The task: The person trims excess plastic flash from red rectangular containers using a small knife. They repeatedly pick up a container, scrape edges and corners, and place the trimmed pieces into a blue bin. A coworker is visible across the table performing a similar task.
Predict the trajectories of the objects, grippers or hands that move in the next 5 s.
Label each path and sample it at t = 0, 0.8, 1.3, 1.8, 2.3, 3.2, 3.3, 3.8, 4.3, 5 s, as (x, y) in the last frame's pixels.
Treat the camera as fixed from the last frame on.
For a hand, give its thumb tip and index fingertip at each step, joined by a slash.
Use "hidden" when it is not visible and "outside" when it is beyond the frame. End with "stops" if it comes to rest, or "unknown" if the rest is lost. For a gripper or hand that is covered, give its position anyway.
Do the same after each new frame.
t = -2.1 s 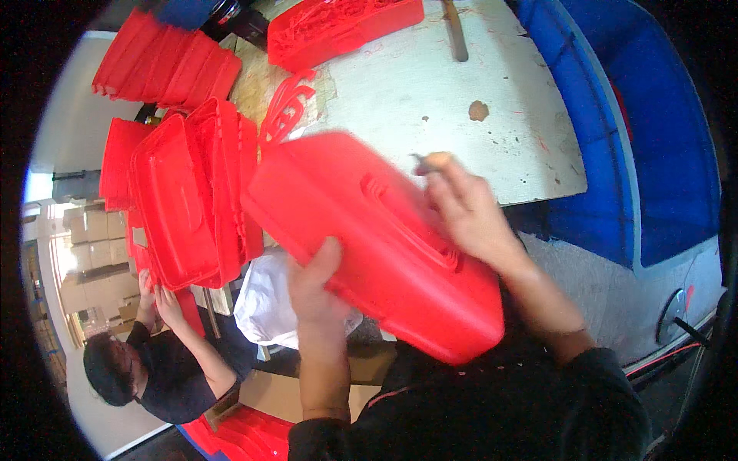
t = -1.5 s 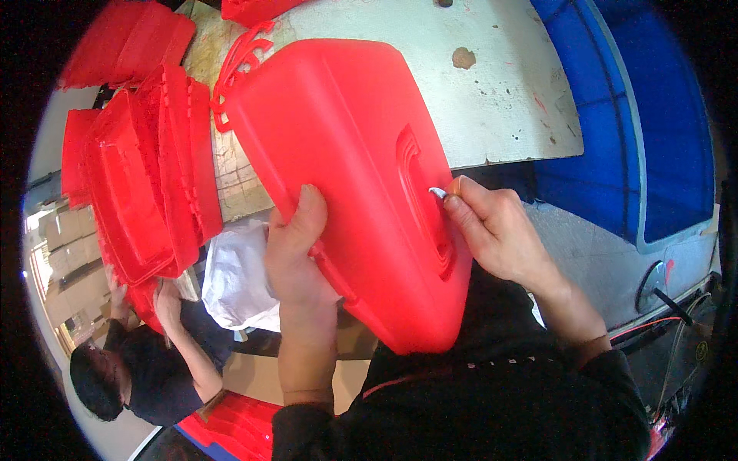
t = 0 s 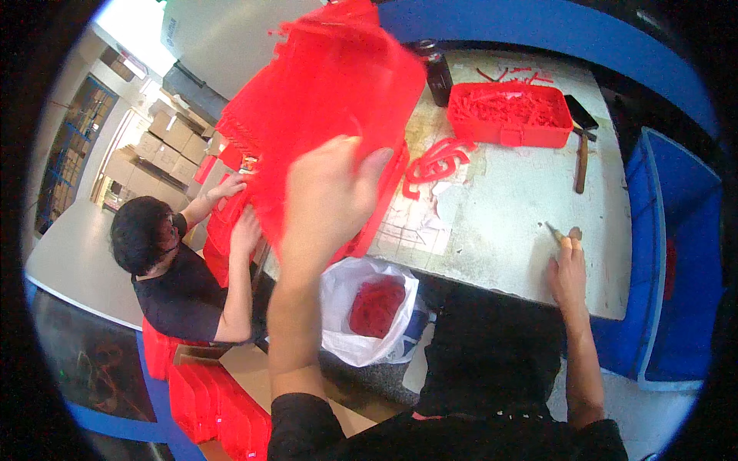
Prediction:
red plastic toolbox lid: (329, 127) (303, 181) (320, 175) stops
red plastic toolbox lid: (670, 267) hidden hidden (651, 260) (650, 272) (504, 243) (497, 244) (509, 236) (516, 239) (516, 252)
small yellow-handled knife: (559, 236) (605, 248) stops
left hand: (376, 162)/(363, 159) (366, 156)/(350, 158) (376, 155)/(361, 152) (349, 139)/(338, 133) (479, 244)/(484, 244) (448, 219)/(458, 226) (447, 220)/(455, 228) (477, 186)/(478, 195) (479, 296)/(493, 283) (437, 154)/(429, 148)
right hand: (558, 258)/(566, 239) (556, 295)/(556, 281) (583, 328)/(584, 312) (670, 246)/(670, 242) (648, 265)/(651, 266) (581, 238)/(590, 229) (578, 244)/(586, 232) (613, 259)/(622, 247) (611, 278)/(604, 270) (620, 288)/(619, 282)

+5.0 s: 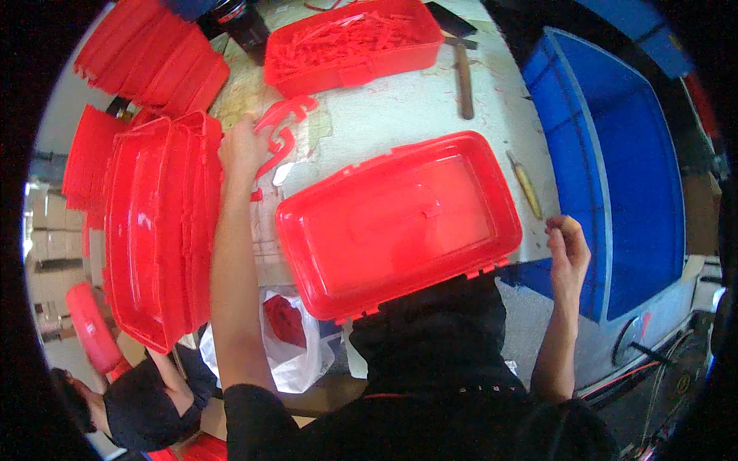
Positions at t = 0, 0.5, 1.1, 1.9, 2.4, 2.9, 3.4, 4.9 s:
red plastic toolbox lid: (399, 225) (399, 225) (399, 225) (408, 223) (403, 267) (418, 274) (414, 276) (423, 260)
small red plastic strip: hidden hidden outside (544, 276) (413, 175) (385, 180) (382, 181) hidden
left hand: (268, 130)/(257, 126) (371, 135)/(372, 132) (387, 111)/(375, 91) (483, 174)/(490, 158) (370, 178)/(360, 166) (377, 190)/(370, 181) (376, 189)/(366, 179) (371, 165)/(366, 162)
right hand: (553, 229)/(550, 221) (457, 79)/(454, 73) outside (545, 287)/(538, 288) (421, 187)/(430, 181) (390, 190)/(405, 185) (393, 189)/(407, 189) (399, 167)/(404, 167)

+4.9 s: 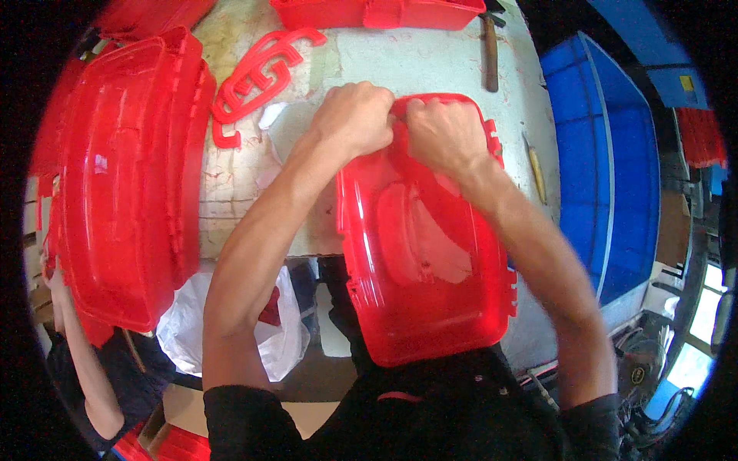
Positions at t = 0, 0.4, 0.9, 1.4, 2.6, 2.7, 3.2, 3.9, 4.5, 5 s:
red plastic toolbox lid: (424, 233) (418, 235) (421, 203) (454, 217) (383, 234) (383, 233) (396, 238) (396, 238) (399, 239) (402, 234)
small red plastic strip: hidden hidden outside (511, 140) (418, 118) (416, 117) (401, 122) (399, 119) hidden hidden
left hand: (384, 118)/(376, 114) (403, 130)/(384, 119) (353, 116)/(330, 129) (525, 154)/(527, 153) (378, 114)/(375, 82) (384, 117)/(383, 86) (382, 134)/(375, 124) (389, 127)/(373, 120) (383, 122)/(373, 116) (381, 116)/(373, 112)
right hand: (417, 126)/(421, 127) (445, 99)/(456, 104) outside (501, 175)/(482, 161) (439, 134)/(444, 124) (436, 132)/(442, 122) (418, 131)/(429, 133) (415, 128)/(425, 131) (417, 119)/(423, 120) (413, 120)/(419, 123)

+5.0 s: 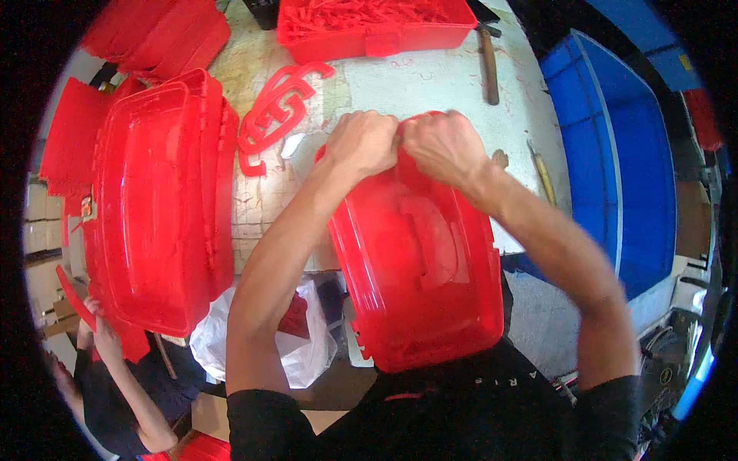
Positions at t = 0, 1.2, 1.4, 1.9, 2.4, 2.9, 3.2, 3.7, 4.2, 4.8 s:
red plastic toolbox lid: (417, 248) (412, 254) (395, 246) (416, 178) (424, 180) (425, 183) (427, 182) (425, 180) (421, 191) (421, 191)
small yellow-handled knife: (542, 173) (542, 173) (542, 173) (546, 209) (531, 182) (526, 181) (526, 205) (555, 232) (543, 164) (548, 206)
left hand: (390, 140)/(384, 137) (389, 114)/(396, 119) (338, 150)/(342, 132) (311, 165)/(293, 146) (475, 130)/(446, 119) (473, 128)/(443, 117) (474, 124)/(446, 117) (477, 125)/(448, 118) (480, 124)/(458, 120) (480, 122)/(458, 115)
right hand: (420, 141)/(425, 143) (378, 158)/(379, 126) (475, 165)/(477, 143) (543, 212)/(536, 205) (528, 177)/(517, 194) (524, 178)/(513, 195) (524, 206)/(517, 224) (549, 244)/(549, 241) (547, 166)/(544, 169) (549, 207)/(551, 217)

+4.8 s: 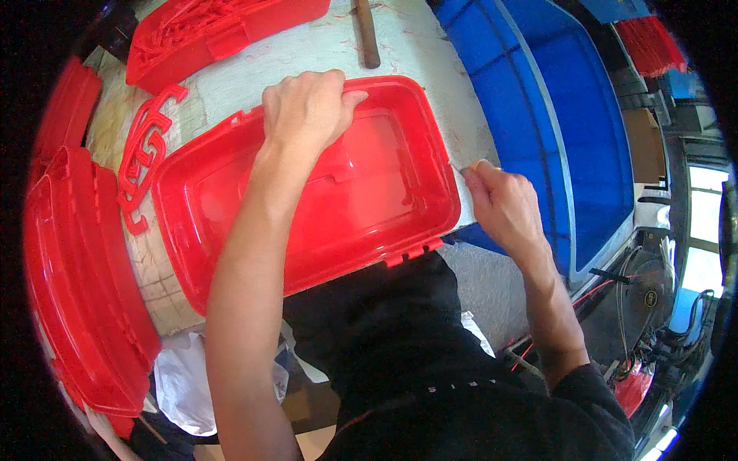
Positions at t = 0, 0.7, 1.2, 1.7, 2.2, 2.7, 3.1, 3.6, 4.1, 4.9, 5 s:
red plastic toolbox lid: (309, 194) (310, 185) (308, 186) (305, 182) (304, 183) (297, 173) (262, 204) (281, 229) (285, 233) stops
small yellow-handled knife: (466, 173) (434, 109) (484, 254) (500, 109) (440, 198) (450, 179) (499, 198) (461, 211) (396, 154) (411, 205) (428, 243)
left hand: (357, 93)/(330, 93) (354, 95)/(322, 95) (355, 95)/(323, 94) (357, 94)/(320, 96) (357, 96)/(323, 94) (343, 96)/(315, 93) (187, 161)/(187, 134) (269, 354)/(276, 350) (302, 144)/(265, 133) stops
right hand: (468, 174)/(474, 184) (425, 118)/(436, 121) (467, 260)/(475, 252) (466, 120)/(470, 124) (446, 203)/(448, 200) (443, 185)/(456, 187) (484, 185)/(481, 185) (459, 204)/(445, 203) (400, 152)/(396, 178) (411, 203)/(408, 224) (430, 249)/(432, 264)

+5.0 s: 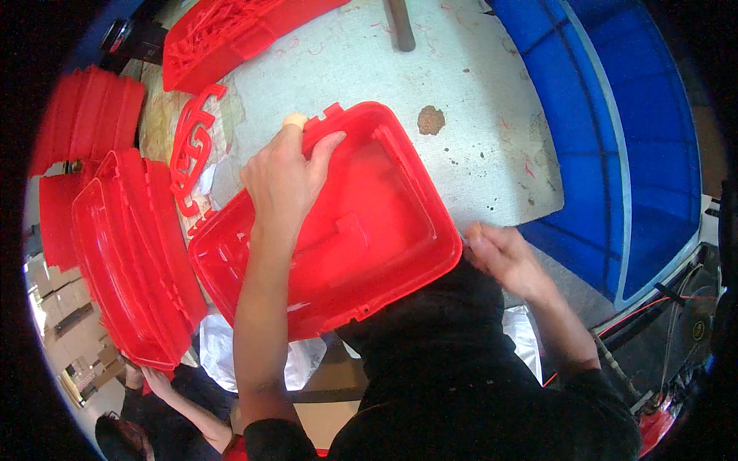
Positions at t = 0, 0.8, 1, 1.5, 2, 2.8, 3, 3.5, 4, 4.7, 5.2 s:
red plastic toolbox lid: (329, 222) (328, 227) (329, 226) (331, 220) (325, 222) (347, 151) (336, 162) (336, 162) (342, 183) (368, 216) (363, 223)
small yellow-handled knife: (467, 242) (462, 163) (480, 208) (445, 134) (497, 162) (513, 171) stops
red U-shaped plastic handle: hidden hidden hidden hidden hidden (180, 145) (198, 137) (270, 106) (324, 53) (325, 234) (352, 216)
left hand: (340, 135)/(302, 126) (342, 127)/(311, 119) (339, 126)/(310, 119) (345, 126)/(309, 121) (258, 197)/(256, 175) (194, 142)/(185, 142) (193, 133)/(183, 127) (203, 147)/(177, 106) (273, 116)/(246, 83) (308, 122)/(290, 116) (311, 128)/(291, 118)
right hand: (466, 249)/(468, 264) (467, 168)/(475, 171) (486, 211)/(499, 216) (445, 161)/(456, 154) (510, 165)/(517, 141) (500, 134)/(498, 112) (505, 138)/(500, 121) (336, 112)/(313, 78) (332, 68)/(329, 67) (329, 231)/(341, 225) (352, 187)/(355, 206)

